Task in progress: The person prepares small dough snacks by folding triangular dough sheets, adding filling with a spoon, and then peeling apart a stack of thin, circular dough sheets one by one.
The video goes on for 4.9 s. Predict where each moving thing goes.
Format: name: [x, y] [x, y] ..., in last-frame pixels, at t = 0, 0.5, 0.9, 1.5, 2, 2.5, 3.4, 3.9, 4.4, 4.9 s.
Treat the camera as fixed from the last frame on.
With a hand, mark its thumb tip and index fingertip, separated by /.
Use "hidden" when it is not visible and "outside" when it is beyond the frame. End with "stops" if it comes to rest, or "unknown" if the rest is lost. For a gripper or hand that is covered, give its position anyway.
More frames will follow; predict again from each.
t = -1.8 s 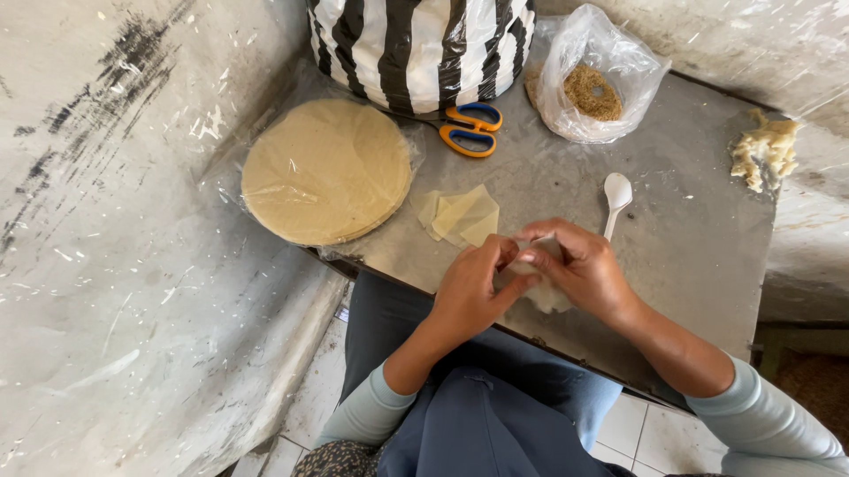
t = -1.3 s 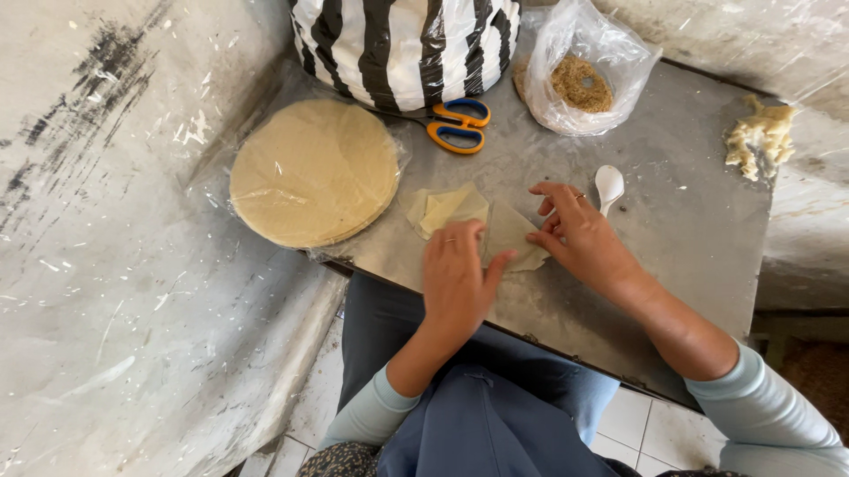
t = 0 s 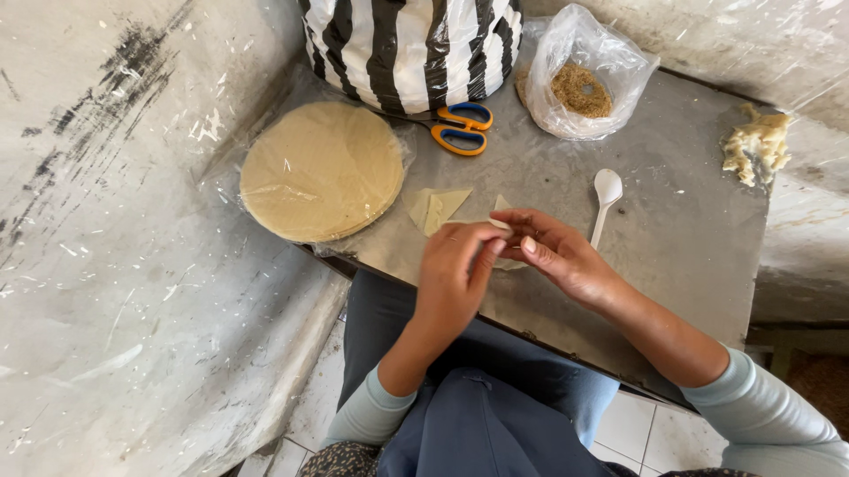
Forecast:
triangular dough sheet: [486, 225] [504, 241] [517, 245] [519, 245] [525, 249] stops
triangular dough sheet: [436, 208] [436, 208] [436, 208] [436, 208] [435, 209] [520, 247] [520, 250] [520, 248] [518, 265] [534, 260]
left hand: [497, 243]/[498, 233] [483, 249]/[469, 218] [496, 262]/[485, 236] [502, 264]/[484, 239] [437, 212]/[429, 207] [502, 265]/[494, 259] [509, 259]/[498, 252] [497, 256]/[481, 253] [497, 266]/[487, 259] [513, 281]/[506, 249]
right hand: [521, 238]/[498, 217] [544, 238]/[520, 247] [546, 255]/[551, 227] [542, 251]/[551, 225] [536, 238]/[536, 216] [535, 265]/[506, 245] [528, 280]/[536, 242] [540, 245]/[550, 212] [533, 251]/[547, 240] [557, 252]/[565, 237]

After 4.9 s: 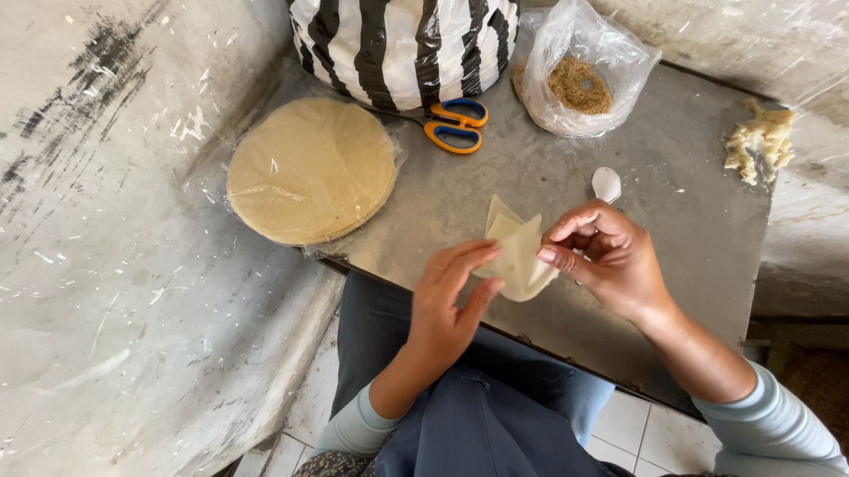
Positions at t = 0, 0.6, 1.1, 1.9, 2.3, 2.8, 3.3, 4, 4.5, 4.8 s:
left hand: [502, 282]/[495, 248] [505, 268]/[516, 244] [491, 268]/[485, 250] [488, 274]/[494, 247] [487, 274]/[496, 245] [489, 269]/[495, 247] [489, 268]/[497, 243] [489, 266]/[493, 244] [490, 267]/[493, 254] [491, 270]/[493, 254]
right hand: [548, 250]/[556, 235] [539, 256]/[541, 215] [526, 259]/[548, 233] [522, 251]/[533, 233] [522, 234]/[531, 228] [816, 162]/[801, 149] [819, 199]/[766, 167] [561, 242]/[524, 233] [547, 259]/[517, 240] [658, 196]/[622, 196]

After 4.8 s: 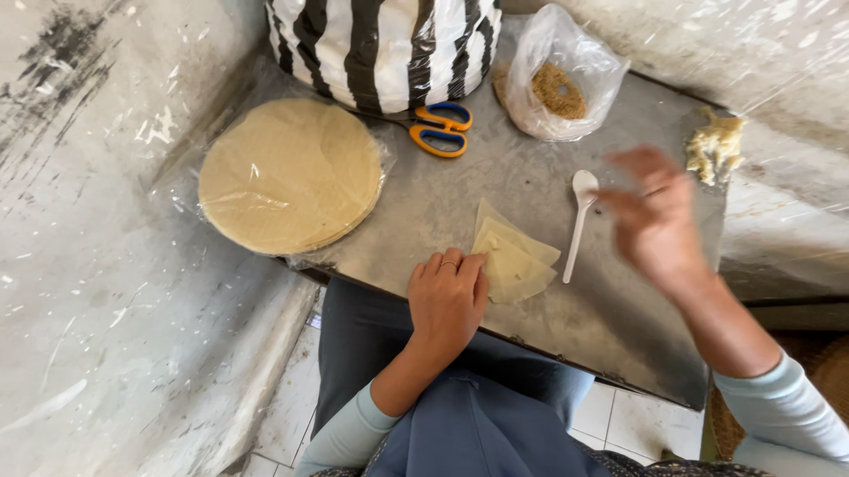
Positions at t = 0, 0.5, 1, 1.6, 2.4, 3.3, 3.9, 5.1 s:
right hand: [634, 197]/[601, 197] [771, 219]/[739, 190] [769, 222]/[736, 190] [706, 204]/[669, 198] [560, 245]/[520, 239] [551, 175]/[483, 192] [536, 263]/[484, 244] [566, 215]/[510, 196]

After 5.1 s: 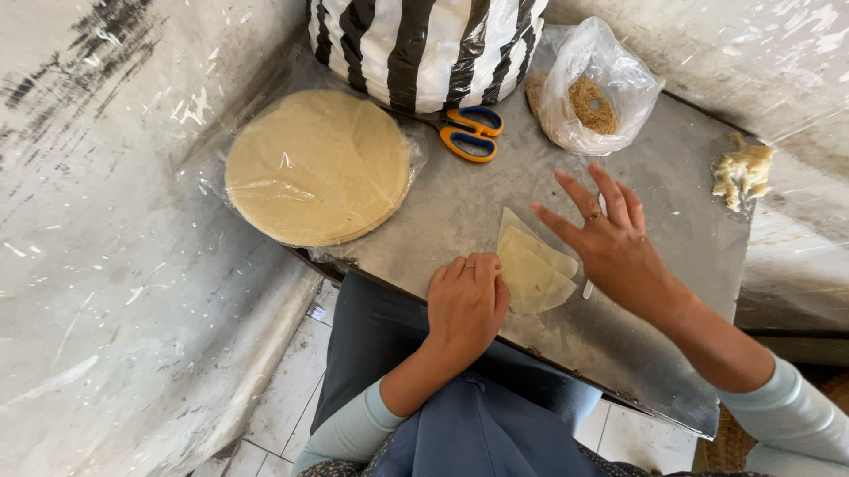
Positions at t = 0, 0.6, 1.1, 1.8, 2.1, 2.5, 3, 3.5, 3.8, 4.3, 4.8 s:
white plastic spoon: [598, 238] [598, 238] [598, 238] [614, 230] [694, 97] [670, 108] [668, 113] [629, 224] [595, 261] [559, 334] [639, 224]
left hand: [499, 277]/[496, 266] [498, 277]/[497, 268] [498, 276]/[497, 267] [502, 276]/[499, 261] [508, 279]/[500, 259] [510, 280]/[505, 258] [508, 281]/[504, 257] [504, 286]/[502, 259] [500, 283]/[498, 258] [502, 285]/[498, 260] [517, 309]/[517, 270]
right hand: [587, 233]/[535, 209] [581, 270]/[522, 263] [586, 289]/[545, 262] [619, 240]/[608, 223] [687, 107]/[699, 98] [665, 112]/[667, 102] [675, 103]/[671, 106] [637, 216]/[636, 213] [585, 260]/[587, 254] [546, 341]/[552, 337] [597, 263]/[596, 252]

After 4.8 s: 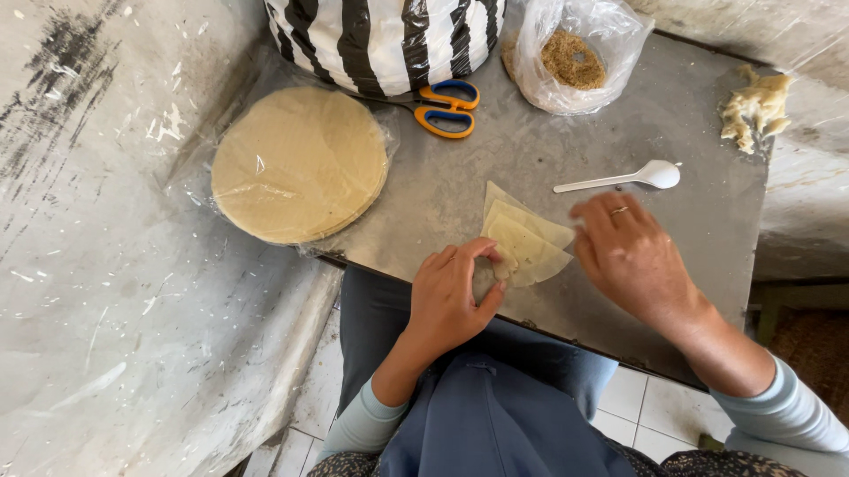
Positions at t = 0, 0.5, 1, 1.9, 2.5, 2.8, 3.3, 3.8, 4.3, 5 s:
triangular dough sheet: [523, 252] [515, 252] [510, 251] [508, 251] [507, 254] [505, 253] [505, 255] [505, 251] [501, 251] [506, 233]
left hand: [499, 284]/[491, 244] [496, 279]/[501, 269] [494, 262]/[494, 251] [503, 265]/[497, 258] [496, 259]/[492, 258] [497, 266]/[496, 256] [502, 272]/[493, 256] [497, 249]/[485, 242] [498, 252]/[488, 253] [499, 267]/[486, 235]
right hand: [580, 228]/[578, 216] [538, 262]/[544, 243] [521, 278]/[515, 248] [520, 259]/[518, 250] [523, 254]/[516, 249] [523, 262]/[515, 251] [521, 265]/[515, 250] [520, 252]/[521, 244] [517, 252]/[512, 245] [537, 246]/[516, 201]

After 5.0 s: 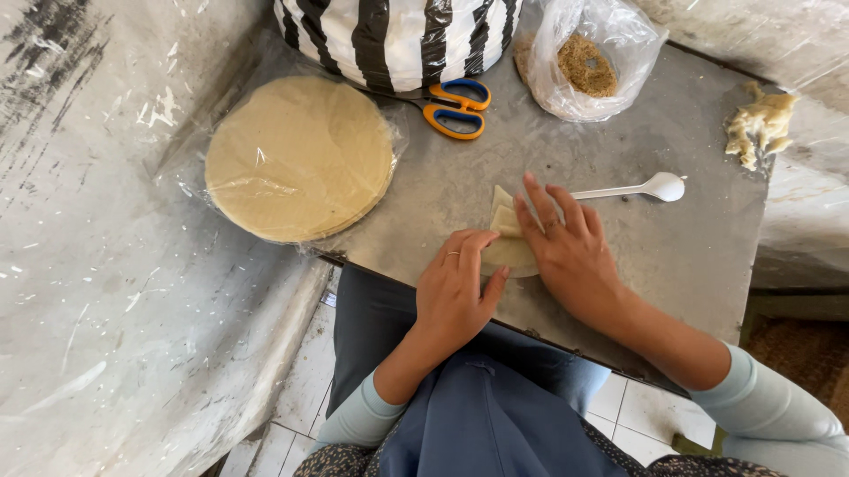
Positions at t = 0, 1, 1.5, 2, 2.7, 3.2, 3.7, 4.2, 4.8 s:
triangular dough sheet: [509, 231] [519, 235] [517, 251] [519, 248] [525, 254] [522, 247] [521, 248] [516, 245] [510, 225]
left hand: [504, 266]/[492, 233] [512, 244]/[512, 220] [501, 255]/[500, 239] [505, 250]/[500, 238] [511, 259]/[509, 243] [508, 253]/[506, 236] [506, 255]/[506, 239] [502, 250]/[502, 239] [496, 263]/[472, 222]
right hand: [540, 245]/[521, 199] [539, 245]/[534, 226] [528, 267]/[549, 235] [751, 148]/[744, 128] [766, 190]/[731, 160] [617, 216]/[594, 203] [561, 258]/[530, 241] [567, 265]/[526, 246] [548, 221]/[563, 208]

